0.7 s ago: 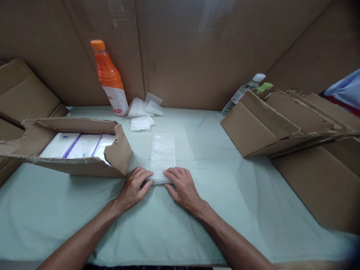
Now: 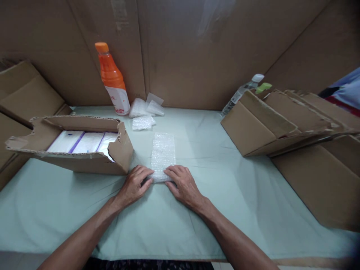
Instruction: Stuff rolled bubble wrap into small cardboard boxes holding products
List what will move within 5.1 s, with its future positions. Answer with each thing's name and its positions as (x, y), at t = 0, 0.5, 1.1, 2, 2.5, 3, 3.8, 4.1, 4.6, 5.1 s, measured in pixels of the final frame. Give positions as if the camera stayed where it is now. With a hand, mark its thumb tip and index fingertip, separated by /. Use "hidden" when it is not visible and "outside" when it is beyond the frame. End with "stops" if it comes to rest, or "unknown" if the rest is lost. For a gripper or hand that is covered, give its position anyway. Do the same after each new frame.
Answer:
bubble wrap sheet: (163, 158) (163, 159) (163, 158) (160, 158) (163, 163) (158, 170) (158, 178) (157, 177) (157, 180) (157, 181)

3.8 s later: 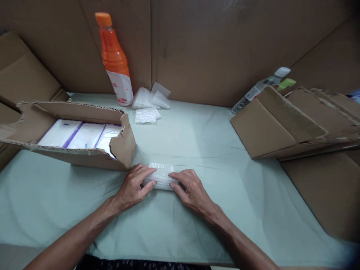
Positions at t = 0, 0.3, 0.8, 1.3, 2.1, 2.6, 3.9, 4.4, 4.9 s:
bubble wrap sheet: (161, 177) (161, 176) (161, 179) (160, 180) (158, 189) stops
left hand: (154, 180)/(158, 171) (152, 176)/(156, 169) (153, 179)/(156, 171) (152, 180)/(156, 170) (153, 194)/(161, 178) (154, 190)/(161, 179) stops
right hand: (172, 182)/(167, 175) (168, 186)/(166, 175) (170, 183)/(167, 176) (168, 185)/(166, 175) (169, 192)/(163, 183) stops

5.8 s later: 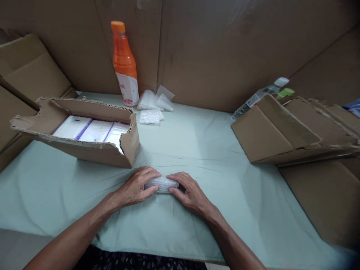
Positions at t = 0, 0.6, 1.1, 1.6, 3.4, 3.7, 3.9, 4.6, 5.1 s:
bubble wrap sheet: (163, 184) (163, 184) (162, 184) (163, 185) (95, 100) (68, 94) (69, 109) (74, 107) (87, 121)
left hand: (156, 185)/(162, 177) (157, 186)/(162, 178) (156, 186)/(161, 179) (156, 185)/(161, 178) (46, 156)/(40, 131) unknown
right hand: (170, 188)/(165, 179) (170, 188)/(165, 179) (170, 188)/(165, 179) (170, 188)/(165, 178) (106, 108)/(105, 98) (80, 86)/(92, 103) (72, 90)/(90, 112) (87, 90)/(83, 94) (110, 116)/(110, 123)

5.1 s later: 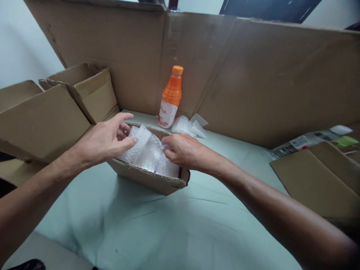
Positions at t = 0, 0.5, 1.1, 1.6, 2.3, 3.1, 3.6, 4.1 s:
bubble wrap sheet: (147, 151) (151, 152) (149, 158) (146, 157) (146, 152) (151, 158) (142, 156) (237, 210)
cardboard box of white and purple packs: (148, 164) (148, 164) (148, 164) (148, 164) (148, 164) (148, 164) (137, 159) (233, 214)
left hand: (136, 138)/(134, 117) (123, 135)/(130, 121) (135, 149)/(133, 153) unknown
right hand: (169, 150)/(165, 155) (181, 150)/(176, 153) (178, 163)/(173, 164) (178, 164)/(174, 164) (176, 166)/(174, 165) (176, 165)/(174, 165) (172, 203)/(179, 165) outside/(296, 254)

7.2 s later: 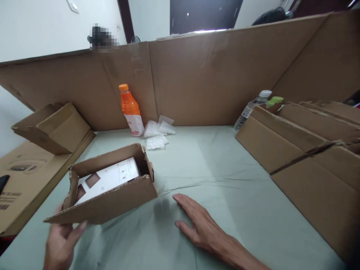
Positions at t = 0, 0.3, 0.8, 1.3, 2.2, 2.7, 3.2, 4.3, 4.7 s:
cardboard box with white product carton: hidden (114, 177) (118, 157) (114, 159) (118, 156) stops
bubble wrap sheet: (157, 143) (157, 143) (157, 143) (158, 141) (196, 162) (192, 177) (183, 179) (182, 186) (182, 189)
bubble wrap sheet: (166, 126) (166, 126) (166, 126) (166, 126) (166, 126) (166, 126) (167, 126) (181, 156) (181, 160)
right hand: (180, 223)/(173, 197) (161, 198)/(156, 174) (163, 177)/(156, 159) (164, 144)/(160, 144) (216, 151)/(211, 153) (208, 141)/(204, 142) (173, 135)/(170, 130) (183, 155)/(183, 153) (184, 150)/(182, 150)

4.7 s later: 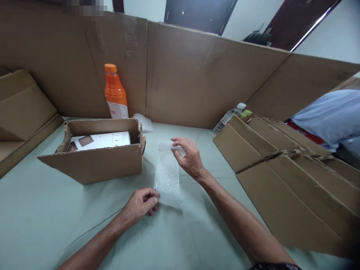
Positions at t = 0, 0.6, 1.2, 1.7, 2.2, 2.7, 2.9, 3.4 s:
bubble wrap sheet: (168, 187) (173, 227) (182, 225) (164, 185) (165, 186) (168, 173) (171, 172) (168, 173)
bubble wrap sheet: (168, 157) (164, 149) stops
left hand: (162, 199)/(160, 199) (152, 264)/(154, 260) outside (153, 209)/(155, 205) (154, 202)/(154, 199) (163, 171)/(159, 165) (163, 172)/(156, 162) (159, 179)/(158, 167)
right hand: (175, 148)/(172, 148) (177, 195)/(175, 186) (195, 197)/(194, 199) (166, 154)/(163, 152) (159, 169)/(156, 168) (173, 162)/(164, 158) (179, 157)/(171, 155) (169, 186)/(166, 186)

